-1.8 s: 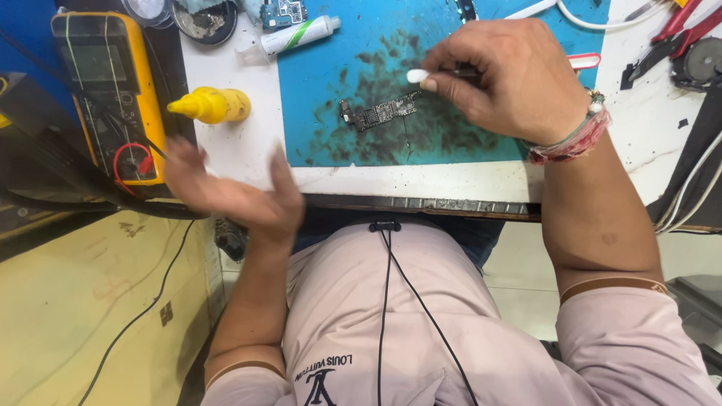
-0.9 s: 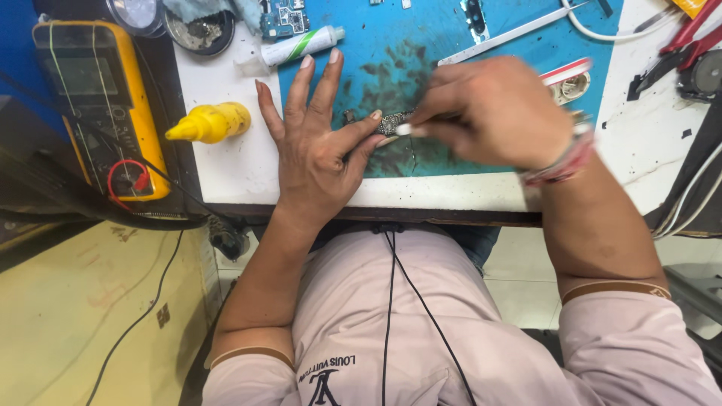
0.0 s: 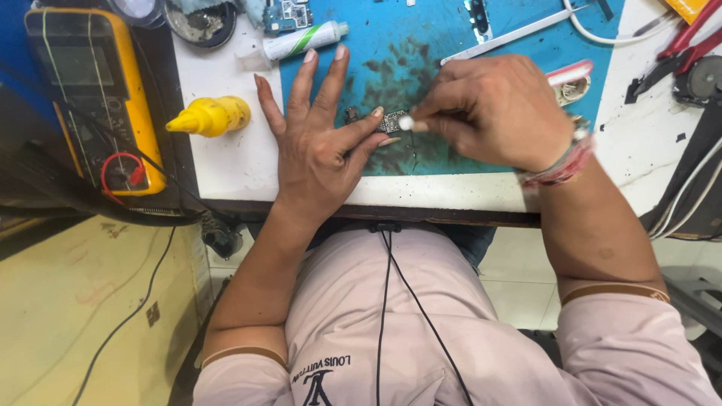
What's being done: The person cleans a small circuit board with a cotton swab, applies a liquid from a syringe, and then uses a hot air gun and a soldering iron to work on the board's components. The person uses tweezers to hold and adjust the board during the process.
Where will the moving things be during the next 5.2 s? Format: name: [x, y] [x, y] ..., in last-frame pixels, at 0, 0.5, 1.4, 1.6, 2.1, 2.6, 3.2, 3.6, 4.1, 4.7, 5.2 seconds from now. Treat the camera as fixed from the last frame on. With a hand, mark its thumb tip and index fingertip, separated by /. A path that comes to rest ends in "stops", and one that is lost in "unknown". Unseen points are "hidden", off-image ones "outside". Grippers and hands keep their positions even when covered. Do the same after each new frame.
white and red toothbrush: [561, 74] [554, 87] [552, 89] [569, 79] [572, 73] [555, 84] [578, 79] [551, 92] [585, 76] [583, 69] [569, 77]
right hand: [420, 127]/[420, 112] [409, 131]/[415, 121] [411, 131]/[415, 121] [426, 125]/[427, 116] [435, 129]/[436, 118] [415, 126]/[419, 114] [435, 134]/[435, 123] [416, 145]/[415, 132] [440, 138]/[441, 125] [441, 131]/[438, 119] [431, 132]/[427, 118]

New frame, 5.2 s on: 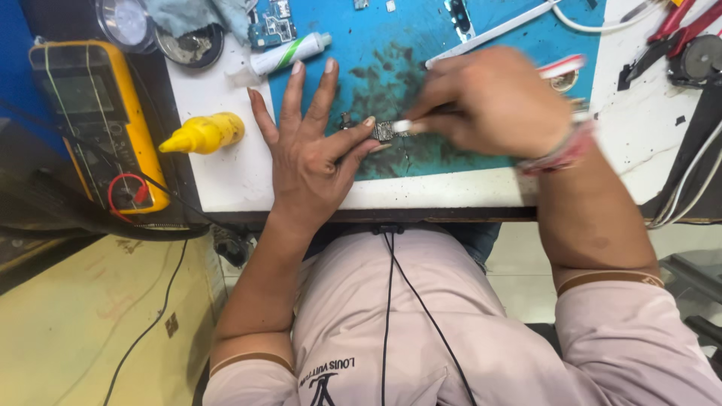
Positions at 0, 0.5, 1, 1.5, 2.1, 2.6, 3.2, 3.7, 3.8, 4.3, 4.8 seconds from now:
small dark circuit board: [384, 131] [381, 130] [385, 128] [381, 121] [384, 114] [381, 110] [383, 107] [382, 108] [380, 101] [384, 104] [390, 112]
white and red toothbrush: [554, 69] [542, 80] [591, 63] [584, 72] [560, 59] [526, 87] [517, 75] [539, 57] [514, 65] [549, 42] [524, 48]
left hand: [381, 145]/[376, 125] [379, 145]/[374, 126] [379, 144]/[374, 125] [396, 148]/[353, 94] [407, 150]/[372, 69] [406, 148]/[374, 65] [401, 149]/[375, 64] [403, 146]/[372, 65] [405, 145]/[374, 63] stops
right hand: [422, 132]/[417, 119] [412, 130]/[405, 118] [443, 126]/[442, 114] [433, 107]/[435, 88] [426, 129]/[426, 114] [408, 140]/[403, 135] [401, 138]/[400, 132] [405, 117]/[403, 105] [390, 121]/[390, 112] [411, 112]/[410, 99] [402, 119]/[395, 111]

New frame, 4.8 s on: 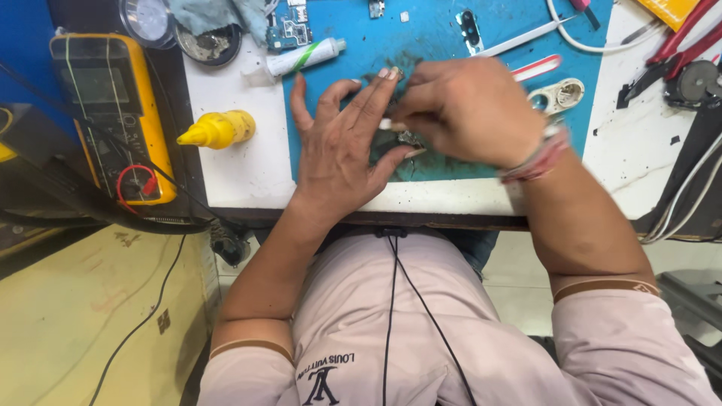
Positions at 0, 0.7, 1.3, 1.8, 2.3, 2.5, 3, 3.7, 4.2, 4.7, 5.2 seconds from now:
small dark circuit board: [400, 122] [406, 109] [407, 109] [407, 106] [410, 106] [411, 106] [412, 108] [410, 100] [410, 110] [408, 111] [406, 106]
white and red toothbrush: [529, 70] [569, 88] [566, 76] [541, 92] [565, 83] [558, 84] [557, 91] [541, 83] [591, 70] [585, 68] [566, 81]
left hand: [415, 151]/[391, 71] [408, 152]/[406, 67] [412, 153]/[408, 72] [409, 151]/[407, 71] [407, 149]/[407, 68] [407, 152]/[406, 71] [407, 153]/[406, 71] [408, 154]/[408, 71] [408, 153]/[406, 71] [410, 156]/[395, 69] [410, 152]/[397, 72]
right hand: [412, 129]/[405, 121] [430, 124]/[432, 111] [431, 128]/[428, 117] [406, 121]/[407, 113] [432, 140]/[428, 127] [432, 143]/[425, 132] [421, 140]/[425, 129] [409, 118]/[415, 113] [449, 65]/[457, 62] [436, 84]/[444, 76] [419, 122]/[426, 110]

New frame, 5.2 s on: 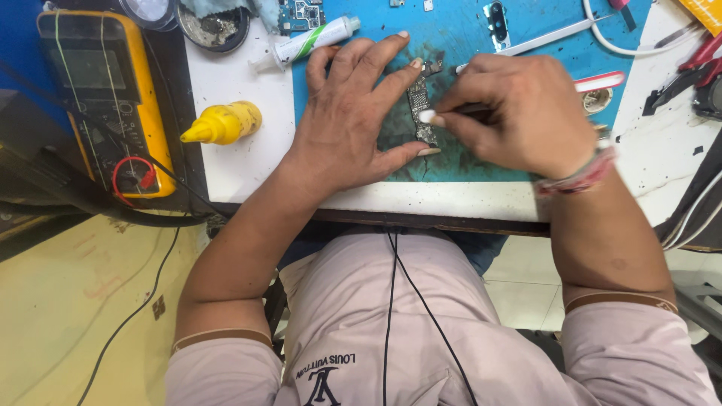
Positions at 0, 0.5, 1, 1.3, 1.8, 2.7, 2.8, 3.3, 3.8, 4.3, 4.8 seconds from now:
small dark circuit board: [420, 101] [419, 91] [421, 112] [422, 118] [444, 110] stops
white and red toothbrush: [591, 82] [552, 95] [589, 78] [616, 65] [657, 46] stops
metal tweezers: [530, 44] [530, 44] [530, 44] [517, 64] [558, 66] [504, 82] [504, 88] [504, 132] [501, 142] stops
syringe with green and white label: [310, 41] [310, 41] [310, 41] [310, 41] [341, 39] [338, 85] [342, 99] [366, 94] [373, 95] [376, 93] [380, 92]
left hand: [423, 152]/[415, 67] [417, 151]/[414, 65] [443, 157]/[404, 78] [416, 156]/[417, 102] [355, 91]/[347, 25] [353, 94]/[339, 65] [365, 104]/[347, 77] [379, 99]/[367, 78] [381, 99]/[372, 81] stops
right hand: [436, 121]/[445, 109] [415, 130]/[425, 119] [561, 58]/[574, 28] [546, 69]/[552, 53] [536, 43]/[531, 37] [480, 95]/[490, 73] [524, 48]/[502, 47] [462, 123]/[471, 95] [456, 123]/[460, 111] [460, 121]/[463, 112] [460, 123]/[466, 113]

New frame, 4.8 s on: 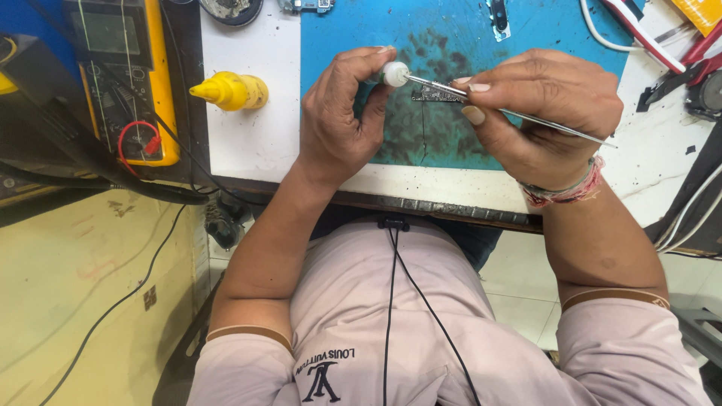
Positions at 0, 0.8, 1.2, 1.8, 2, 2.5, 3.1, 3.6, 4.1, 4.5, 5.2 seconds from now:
metal tweezers: [511, 111] [508, 107] [509, 90] [563, 22] [555, 54] [553, 102] [564, 92] [549, 104] [530, 128] [520, 129] [517, 114]
syringe with green and white label: [388, 74] [387, 71] [385, 71] [327, 20] [333, 43] stops
left hand: [391, 80]/[387, 58] [394, 77]/[388, 55] [393, 78]/[384, 55] [352, 58]/[338, 12] [407, 115]/[399, 93] [419, 122]/[417, 101] stops
right hand: [466, 100]/[474, 87] [463, 95]/[470, 82] [471, 94]/[477, 72] [529, 14]/[520, 22] [521, 53]/[515, 42] [514, 89]/[520, 92] [525, 84]/[528, 85] [508, 101]/[519, 90] [506, 120]/[511, 112] [499, 120]/[502, 113] [483, 106]/[487, 99]

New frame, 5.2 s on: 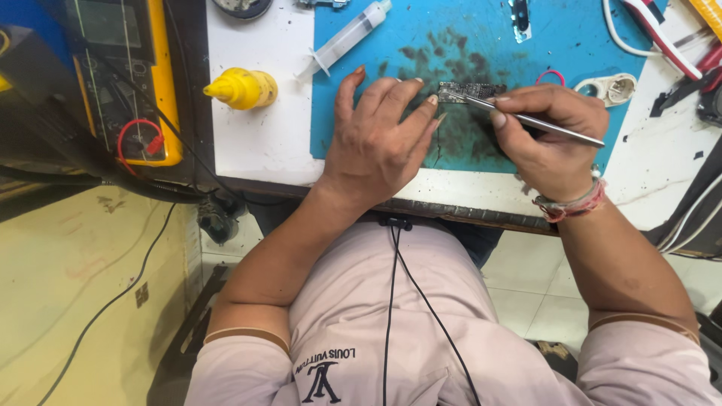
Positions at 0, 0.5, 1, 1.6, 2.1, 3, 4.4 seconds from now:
metal tweezers: [534, 122] [527, 126] [529, 125] [527, 124] [520, 122] [519, 121] [503, 138]
right hand: [498, 111]/[503, 105] [486, 105]/[489, 103] [495, 113]/[499, 109] [496, 112]/[497, 108] [484, 107]/[487, 100] [493, 112]/[496, 104] [481, 131]/[482, 121]

